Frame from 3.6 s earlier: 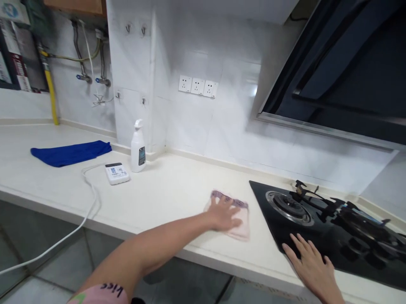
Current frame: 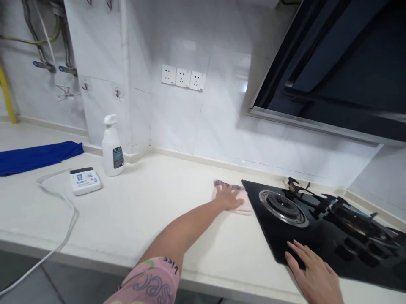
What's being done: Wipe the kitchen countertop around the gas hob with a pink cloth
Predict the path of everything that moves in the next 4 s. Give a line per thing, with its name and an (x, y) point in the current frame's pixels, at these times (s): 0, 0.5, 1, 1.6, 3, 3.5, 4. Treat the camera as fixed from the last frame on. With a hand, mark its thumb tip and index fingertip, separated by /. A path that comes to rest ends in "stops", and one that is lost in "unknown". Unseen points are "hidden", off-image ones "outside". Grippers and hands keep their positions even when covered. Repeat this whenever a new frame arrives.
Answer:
pink cloth with purple stripe: (232, 198) (230, 265) (167, 183) (245, 228) (128, 203) (56, 234) (143, 233)
left hand: (245, 201)/(239, 191) (243, 288)/(247, 252) (177, 184)/(175, 176) (262, 239)/(254, 219) (140, 205)/(139, 192) (73, 232)/(78, 213) (166, 238)/(163, 216)
right hand: (292, 260)/(288, 248) (293, 268)/(284, 255) (291, 258)/(288, 247) (292, 256)/(288, 246) unknown

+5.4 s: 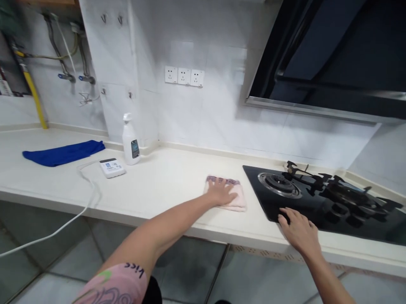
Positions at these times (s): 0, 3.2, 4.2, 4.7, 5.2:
pink cloth with purple stripe: (225, 193) (174, 224) (190, 220) (307, 245) (338, 217)
left hand: (239, 194)/(233, 185) (183, 245)/(180, 217) (147, 197)/(152, 192) unknown
right hand: (282, 216)/(280, 211) (277, 215)/(278, 214) (167, 235)/(169, 211) (285, 240)/(289, 229) (351, 200)/(359, 203)

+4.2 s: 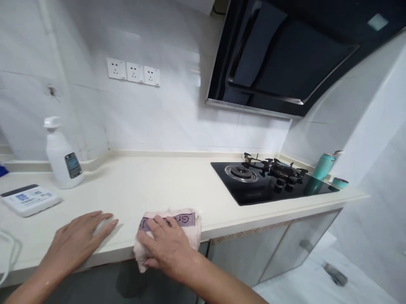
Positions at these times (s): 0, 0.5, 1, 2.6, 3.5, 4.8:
pink cloth with purple stripe: (169, 234) (269, 218) (282, 190) (288, 212) (183, 236) (281, 234)
right hand: (144, 263)/(142, 234) (255, 220)/(255, 210) (287, 176)/(291, 177) (282, 204)/(285, 203) (169, 254)/(168, 241) (278, 226)/(285, 217)

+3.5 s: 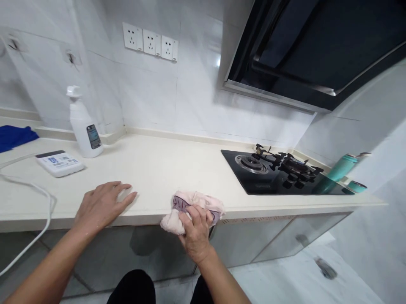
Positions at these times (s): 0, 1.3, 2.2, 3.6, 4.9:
pink cloth with purple stripe: (192, 212) (283, 224) (206, 239) (257, 238) hidden
right hand: (178, 225)/(178, 215) (281, 217)/(289, 210) (204, 232)/(217, 223) (258, 233)/(259, 227) unknown

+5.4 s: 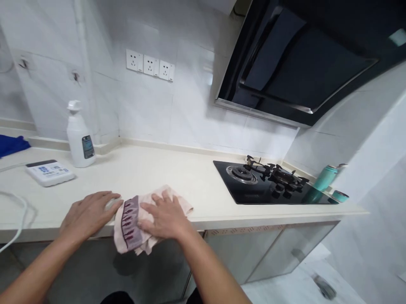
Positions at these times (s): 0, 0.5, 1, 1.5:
pink cloth with purple stripe: (149, 220) (220, 218) (182, 222) (142, 227)
left hand: (119, 201)/(118, 197) (120, 202)/(119, 199) (123, 204)/(122, 201) (139, 237)/(143, 208)
right hand: (139, 222)/(144, 203) (223, 217)/(221, 207) (178, 235)/(177, 213) (177, 205)/(175, 194)

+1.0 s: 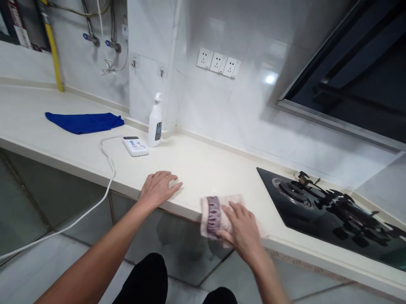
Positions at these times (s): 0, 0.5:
pink cloth with purple stripe: (223, 218) (192, 209)
left hand: (179, 183)/(177, 180) (189, 218)/(194, 193)
right hand: (218, 229)/(220, 208) (229, 202)/(225, 190)

